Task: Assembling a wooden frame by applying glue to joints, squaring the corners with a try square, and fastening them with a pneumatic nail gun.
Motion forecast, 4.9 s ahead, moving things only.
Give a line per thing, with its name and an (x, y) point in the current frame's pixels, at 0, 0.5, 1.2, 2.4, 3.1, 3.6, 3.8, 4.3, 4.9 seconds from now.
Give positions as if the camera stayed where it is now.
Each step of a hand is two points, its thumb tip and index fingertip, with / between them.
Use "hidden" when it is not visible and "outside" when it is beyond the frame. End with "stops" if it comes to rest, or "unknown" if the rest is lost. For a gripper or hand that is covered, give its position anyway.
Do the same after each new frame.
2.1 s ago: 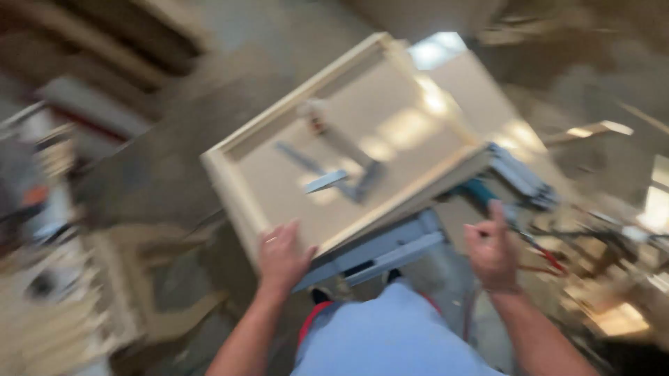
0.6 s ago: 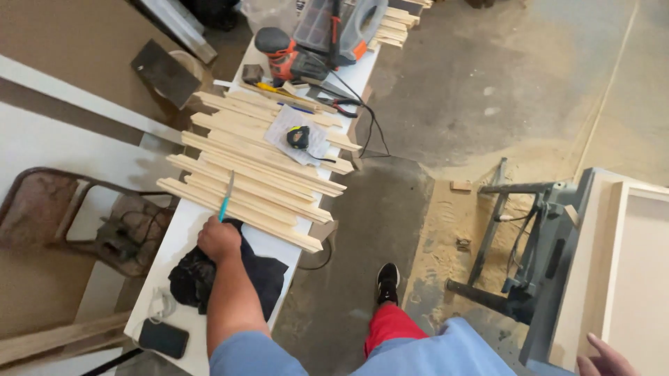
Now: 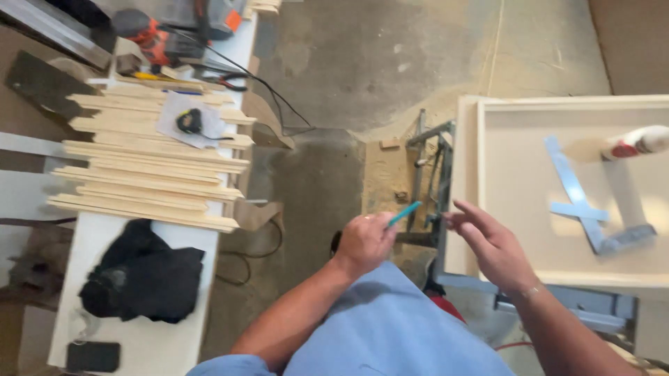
teal-handled knife: (402, 215) (540, 225) (510, 256) (528, 240) (529, 235) (530, 241) (527, 233) (534, 245) (513, 256)
rectangular wooden frame: (580, 192) (589, 187) (549, 190) (545, 201) (546, 203) (548, 204) (550, 205) stops
left hand: (387, 224)/(386, 215) (506, 272)/(498, 240) (495, 280)/(490, 245) stops
right hand: (467, 223)/(456, 203) (553, 229)/(537, 216) (522, 259)/(503, 254) (514, 257)/(510, 255) (513, 252)/(515, 251) (513, 256)/(518, 257) (514, 250)/(516, 250) (515, 256)/(518, 257) (505, 260)/(507, 255)

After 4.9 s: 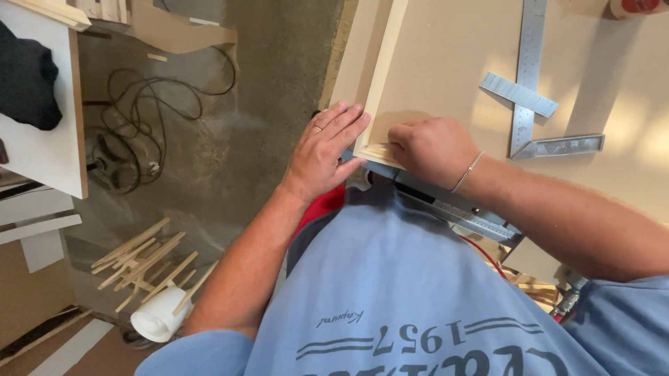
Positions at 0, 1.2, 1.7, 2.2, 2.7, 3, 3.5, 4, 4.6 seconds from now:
teal-handled knife: (408, 143) (436, 49) outside outside outside outside outside outside outside
rectangular wooden frame: (512, 99) (583, 63) (598, 63) (581, 59) (579, 68) (583, 67) (584, 67) (591, 66) (576, 75)
left hand: (368, 163)/(370, 118) (367, 157)/(368, 118) (369, 127)/(390, 78) (370, 128)/(393, 67) (368, 128)/(392, 70) stops
right hand: (396, 146)/(401, 141) (449, 63)/(447, 48) outside outside outside outside outside outside outside

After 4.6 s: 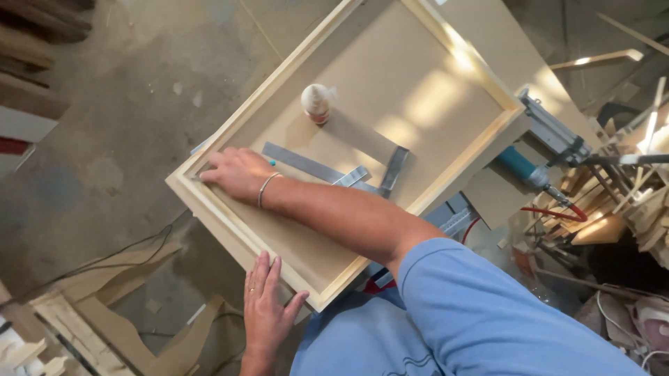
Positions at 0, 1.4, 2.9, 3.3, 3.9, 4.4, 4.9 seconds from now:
teal-handled knife: (234, 169) outside hidden hidden hidden hidden outside
rectangular wooden frame: (350, 146) (329, 114) (329, 114) (347, 145) (352, 139) (343, 137) (341, 132)
left hand: (307, 292)/(277, 260) outside (188, 363)/(180, 356) (367, 279)/(357, 259) (316, 271)/(318, 268) (320, 260)/(320, 246) (454, 205)/(455, 196)
right hand: (218, 180)/(209, 183) (278, 364)/(275, 349) (464, 182)/(466, 175) (486, 89)/(493, 84) (484, 134)/(500, 133) (483, 173)/(485, 176) (474, 178)/(476, 179)

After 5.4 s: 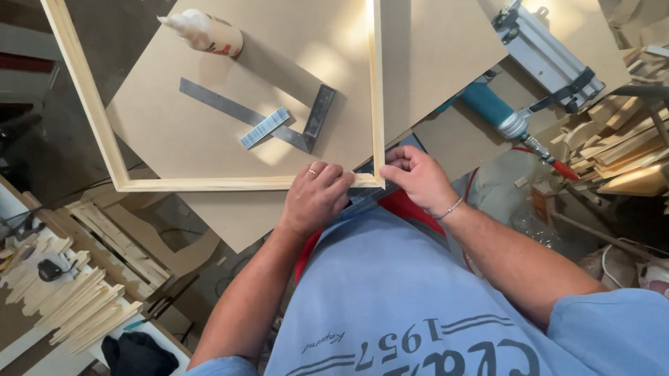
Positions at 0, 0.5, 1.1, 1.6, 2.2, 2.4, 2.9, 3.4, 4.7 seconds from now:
rectangular wooden frame: (225, 73) (217, 82) (214, 86) (216, 83) (219, 86) (217, 86) (216, 84) (222, 84) (227, 80)
left hand: (347, 186)/(349, 181) (327, 188)/(328, 185) (329, 184)/(323, 176) (332, 187)/(326, 184) (338, 190)/(347, 162) (339, 191)/(354, 163) (343, 195)/(355, 164) stops
right hand: (381, 167)/(385, 157) (359, 170)/(363, 165) (351, 169)/(357, 170) (352, 169)/(356, 174) (350, 170)/(356, 172) (349, 170)/(355, 172) (357, 185)/(353, 178) (348, 191)/(351, 180) (351, 196)/(351, 180)

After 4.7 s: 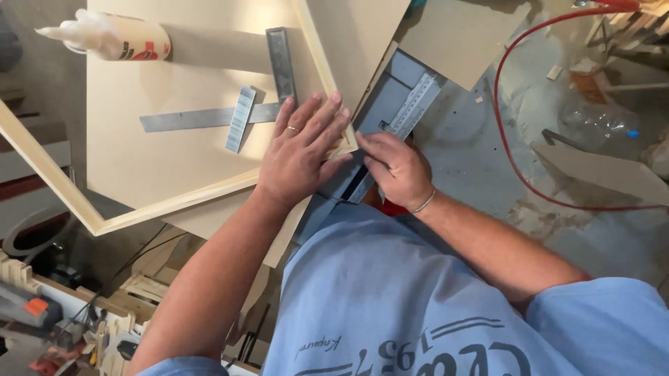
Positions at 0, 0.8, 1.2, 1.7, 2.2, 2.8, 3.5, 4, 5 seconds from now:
rectangular wooden frame: (167, 84) (151, 86) (128, 69) (133, 70) (160, 55) (189, 61) (203, 61) stops
teal and silver pneumatic nail gun: outside outside outside outside (537, 123) (474, 139) (457, 141) stops
right hand: (364, 155)/(355, 137) (376, 149)/(361, 143) outside outside (518, 134)/(518, 160) (464, 139)/(450, 142) (451, 141)/(440, 152) (449, 141)/(429, 152) (450, 144)/(430, 152)

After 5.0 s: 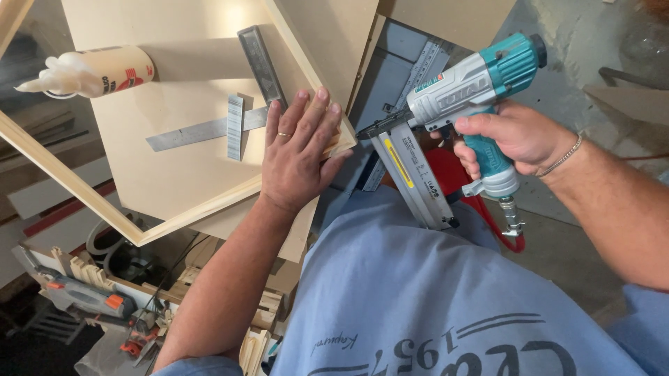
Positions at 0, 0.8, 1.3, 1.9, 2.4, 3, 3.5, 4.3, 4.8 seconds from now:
rectangular wooden frame: (167, 89) (168, 86) (170, 78) (204, 65) (200, 64) (197, 62) (197, 61) (109, 114) (125, 128)
teal and silver pneumatic nail gun: (465, 123) (464, 124) (463, 124) (461, 117) (455, 116) (457, 114) (458, 117) outside outside
right hand: (457, 126)/(437, 136) (456, 127)/(441, 135) (454, 122)/(454, 147) (452, 117)/(464, 144) (449, 117)/(459, 142) (450, 111)/(463, 140) (454, 114)/(461, 141) outside outside

